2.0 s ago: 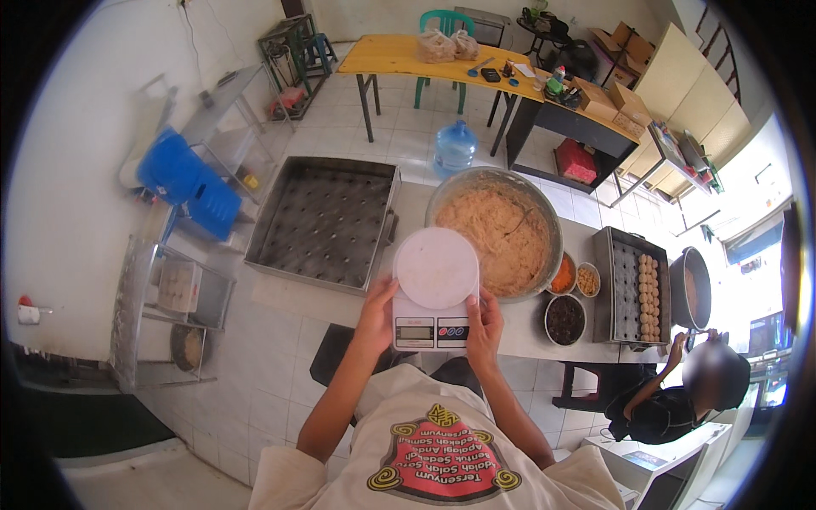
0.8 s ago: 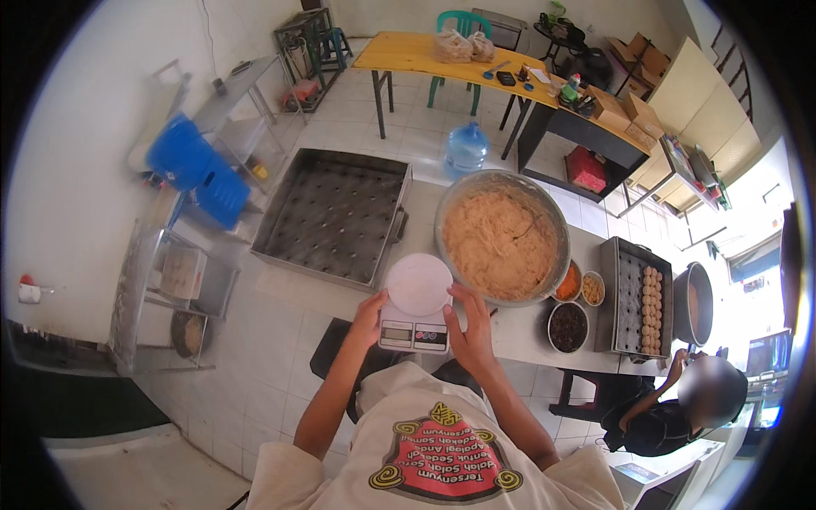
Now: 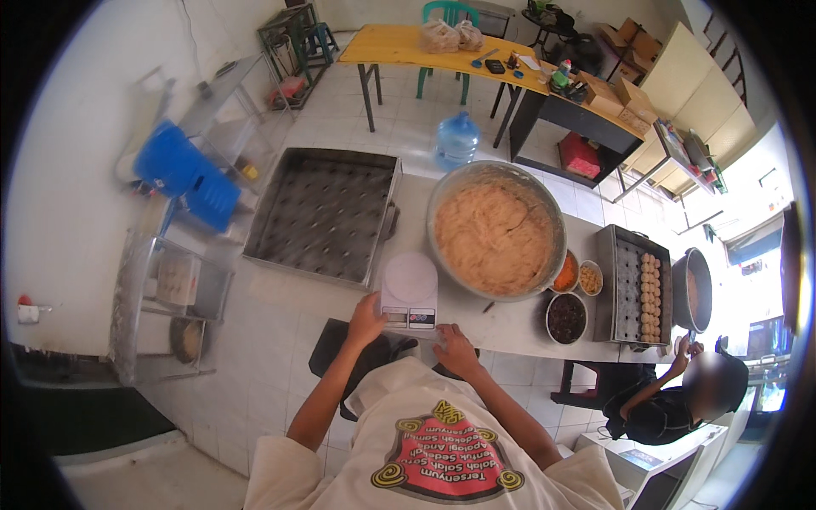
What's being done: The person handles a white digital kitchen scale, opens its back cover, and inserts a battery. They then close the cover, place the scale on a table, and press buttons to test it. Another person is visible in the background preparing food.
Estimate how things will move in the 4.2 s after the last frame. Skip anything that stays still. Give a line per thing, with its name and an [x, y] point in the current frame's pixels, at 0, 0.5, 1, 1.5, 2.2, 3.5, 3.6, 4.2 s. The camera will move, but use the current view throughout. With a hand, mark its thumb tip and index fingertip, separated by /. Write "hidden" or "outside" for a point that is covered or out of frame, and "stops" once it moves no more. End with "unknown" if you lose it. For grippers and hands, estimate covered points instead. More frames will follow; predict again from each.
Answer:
left hand: [387, 315]/[376, 290] [384, 317]/[375, 294] [387, 315]/[379, 296] [388, 313]/[379, 293] [391, 317]/[383, 283] [392, 335]/[394, 323] [392, 337]/[394, 325] [385, 330]/[389, 317]
right hand: [437, 346]/[440, 327] [425, 332]/[422, 306] [414, 324]/[412, 312] [414, 332]/[412, 305] [410, 288]/[408, 273] [421, 337]/[415, 322] [421, 340]/[415, 325] [413, 336]/[413, 323]

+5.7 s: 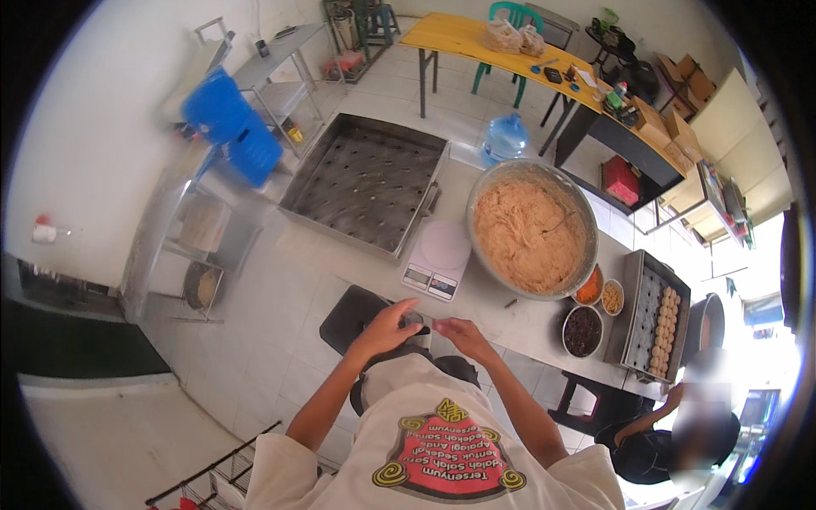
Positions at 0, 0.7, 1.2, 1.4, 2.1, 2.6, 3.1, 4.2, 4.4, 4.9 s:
left hand: [421, 329]/[420, 304] [475, 358]/[471, 331] [310, 403]/[304, 399] [275, 411]/[271, 409] [240, 366]/[240, 366] [230, 256]/[231, 255] [244, 204]/[243, 208] [281, 266]/[292, 272] [293, 291]/[305, 298] [260, 378]/[283, 393]
right hand: [438, 329]/[435, 325] [487, 347]/[439, 347] [380, 309]/[369, 314] [383, 232]/[375, 245] [422, 237]/[412, 249] [420, 252]/[407, 266] [372, 313]/[370, 313] [262, 411]/[261, 407] [279, 391]/[278, 390] [315, 359]/[322, 337]

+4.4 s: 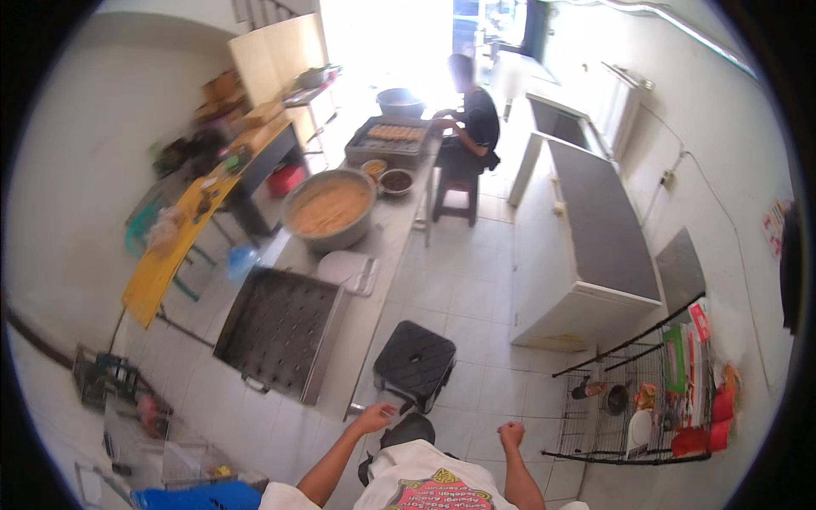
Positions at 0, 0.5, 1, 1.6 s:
left hand: [389, 421]/[394, 410] [478, 392]/[482, 362] [462, 412]/[452, 381] outside
right hand: [502, 427]/[502, 430] [448, 370]/[426, 375] [438, 379]/[397, 399] [271, 495]/[280, 500]

